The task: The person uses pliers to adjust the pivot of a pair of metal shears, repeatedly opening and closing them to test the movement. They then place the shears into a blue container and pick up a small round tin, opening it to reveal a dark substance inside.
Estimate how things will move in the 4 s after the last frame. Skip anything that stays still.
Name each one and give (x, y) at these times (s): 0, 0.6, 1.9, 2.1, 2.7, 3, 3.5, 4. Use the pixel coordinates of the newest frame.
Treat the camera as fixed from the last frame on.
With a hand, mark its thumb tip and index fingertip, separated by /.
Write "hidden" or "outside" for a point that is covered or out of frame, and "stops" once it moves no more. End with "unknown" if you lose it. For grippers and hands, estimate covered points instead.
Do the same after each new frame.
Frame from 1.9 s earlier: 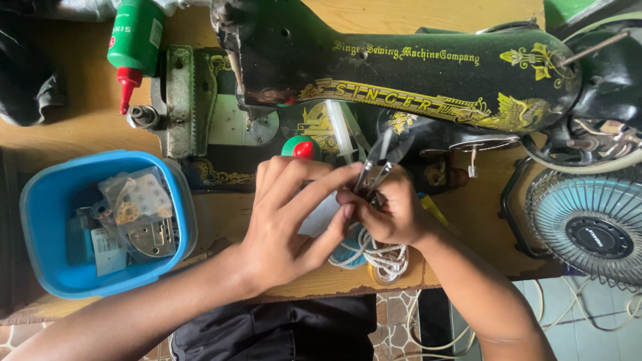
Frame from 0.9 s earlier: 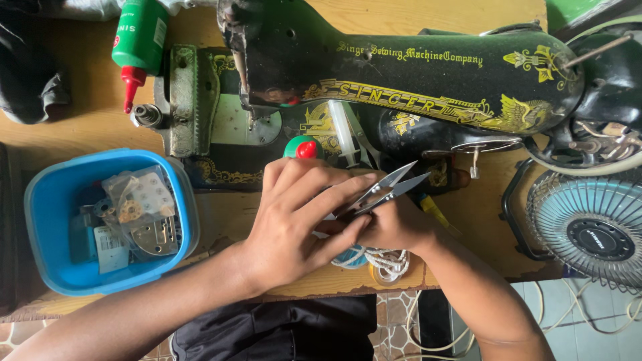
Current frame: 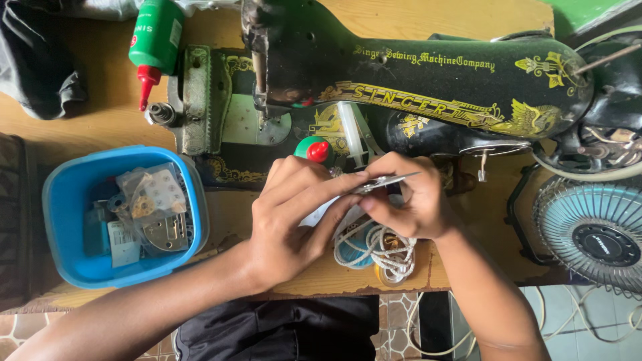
metal thread snips: (369, 187) (372, 183) (377, 201) (380, 195) (369, 190) (370, 188) (377, 199) (376, 193)
left hand: (353, 200)/(360, 173) (355, 205)/(358, 173) (362, 224)/(353, 196) (360, 221)/(353, 191) (354, 211)/(347, 183) (353, 210)/(347, 181) (358, 216)/(355, 184) (356, 212)/(351, 182)
right hand: (363, 198)/(368, 181) (374, 179)/(375, 170) (411, 220)/(374, 196) (402, 213)/(374, 187) (386, 195)/(371, 184) (389, 196)/(373, 188) (394, 222)/(365, 192) (375, 206)/(362, 188)

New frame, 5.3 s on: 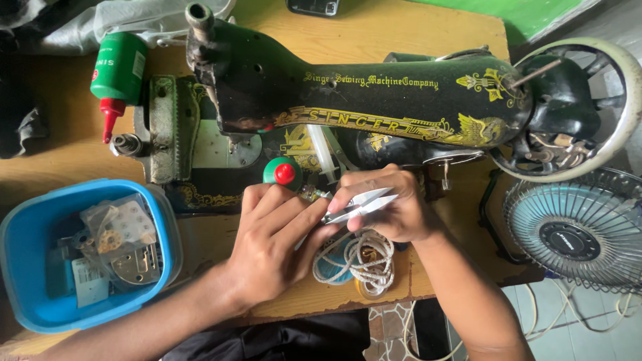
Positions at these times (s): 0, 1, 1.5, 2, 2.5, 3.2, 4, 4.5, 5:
metal thread snips: (347, 211) (362, 221) (369, 238) (362, 219) (363, 219) (365, 211) (365, 209) (384, 194) (366, 194)
left hand: (330, 228)/(326, 201) (330, 242)/(323, 244) (333, 246)/(328, 250) (343, 250)/(338, 231) (341, 244)/(338, 225) (339, 237)/(333, 246) (347, 253)/(334, 239) (341, 248)/(330, 227) (350, 250)/(352, 233)
right hand: (346, 229)/(337, 208) (369, 249)/(345, 225) (374, 276)/(346, 247) (371, 248)/(345, 227) (379, 235)/(360, 223) (357, 246)/(339, 228) (360, 241)/(343, 225) (397, 219)/(360, 211) (366, 219)/(360, 210)

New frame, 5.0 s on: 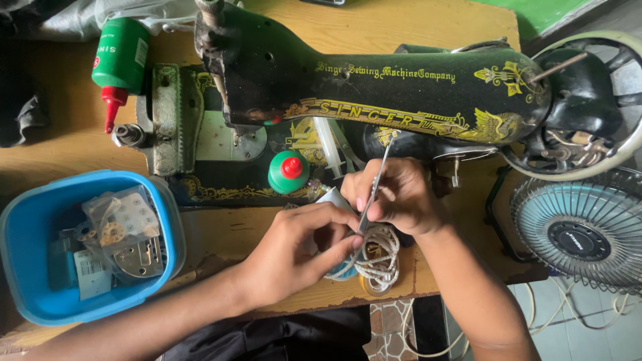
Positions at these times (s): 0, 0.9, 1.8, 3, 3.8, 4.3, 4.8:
metal thread snips: (374, 190) (357, 195) (362, 183) (370, 190) (373, 196) (380, 190) (384, 195)
left hand: (357, 246)/(359, 230) (355, 250)/(342, 248) (345, 231)/(342, 231) (344, 220)/(346, 225) (355, 242)/(357, 238) (344, 236)/(346, 240) (344, 236)/(349, 233)
right hand: (376, 216)/(368, 206) (368, 218)/(351, 218) (379, 204)/(368, 207) (370, 219)/(342, 194) (383, 215)/(344, 204) (379, 214)/(361, 208) (382, 224)/(362, 219)

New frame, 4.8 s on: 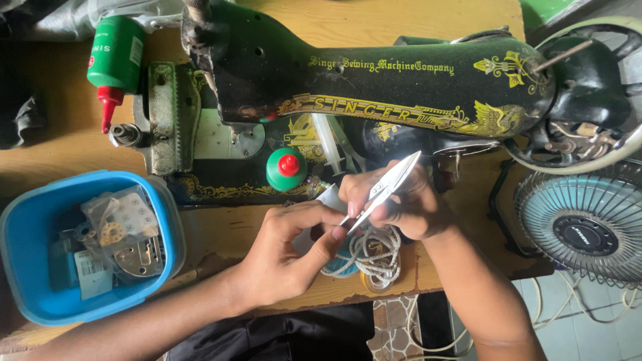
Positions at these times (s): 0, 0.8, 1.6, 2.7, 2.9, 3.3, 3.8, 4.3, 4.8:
metal thread snips: (381, 192) (377, 195) (363, 199) (368, 198) (360, 209) (362, 205) (363, 204) (350, 220) (335, 224)
left hand: (341, 234)/(346, 230) (343, 235)/(344, 233) (347, 240)/(346, 233) (340, 229)/(334, 210) (330, 220)/(329, 206) (319, 211)/(323, 205) (320, 210)/(322, 211) (308, 203)/(312, 200) (312, 199)/(315, 197)
right hand: (379, 222)/(360, 217) (379, 224)/(358, 217) (367, 225)/(362, 224) (373, 215)/(354, 209) (380, 227)/(341, 210) (430, 230)/(352, 200) (450, 213)/(351, 197) (449, 204)/(349, 207) (359, 248)/(314, 201)

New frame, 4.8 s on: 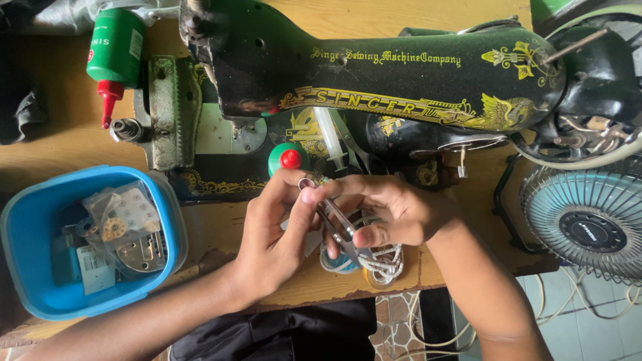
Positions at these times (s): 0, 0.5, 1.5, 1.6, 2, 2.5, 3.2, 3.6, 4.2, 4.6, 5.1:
metal thread snips: (337, 221) (336, 201) (337, 202) (335, 202) (339, 211) (327, 197) (310, 213) (316, 211) stops
left hand: (313, 195)/(316, 193) (345, 217)/(331, 213) (341, 226)/(343, 207) (339, 223)/(339, 206) (344, 230)/(338, 219) (339, 218)/(333, 206) (334, 213)/(331, 223) (333, 211)/(337, 216) (335, 211)/(339, 214) (337, 216)/(341, 212) (335, 218)/(339, 210)
right hand: (361, 245)/(315, 197) (354, 249)/(316, 172) (340, 233)/(314, 206) (337, 231)/(313, 204) (344, 239)/(313, 214) (337, 239)/(308, 188) (347, 214)/(318, 185) (350, 205)/(325, 187) stops

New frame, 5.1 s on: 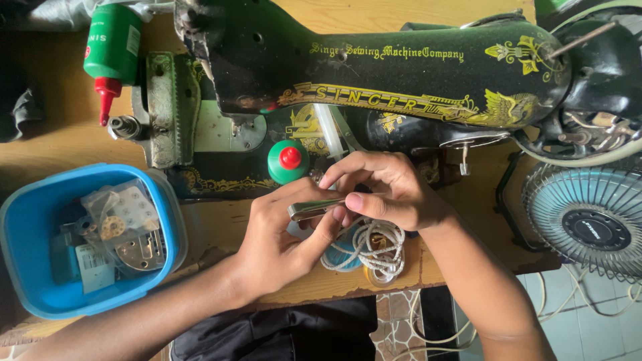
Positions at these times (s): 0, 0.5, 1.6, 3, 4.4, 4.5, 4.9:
metal thread snips: (320, 208) (320, 208) (318, 207) (365, 197) (359, 195) (359, 196) (365, 193)
left hand: (337, 216)/(341, 208) (338, 216)/(341, 207) (336, 215)/(341, 208) (352, 226)/(345, 200) (342, 224)/(343, 200) stops
right hand: (353, 202)/(330, 186) (351, 201)/(329, 185) (349, 203)/(329, 186) (372, 199)/(374, 179) (359, 216)/(351, 193) (359, 216)/(351, 194) (361, 222)/(352, 191)

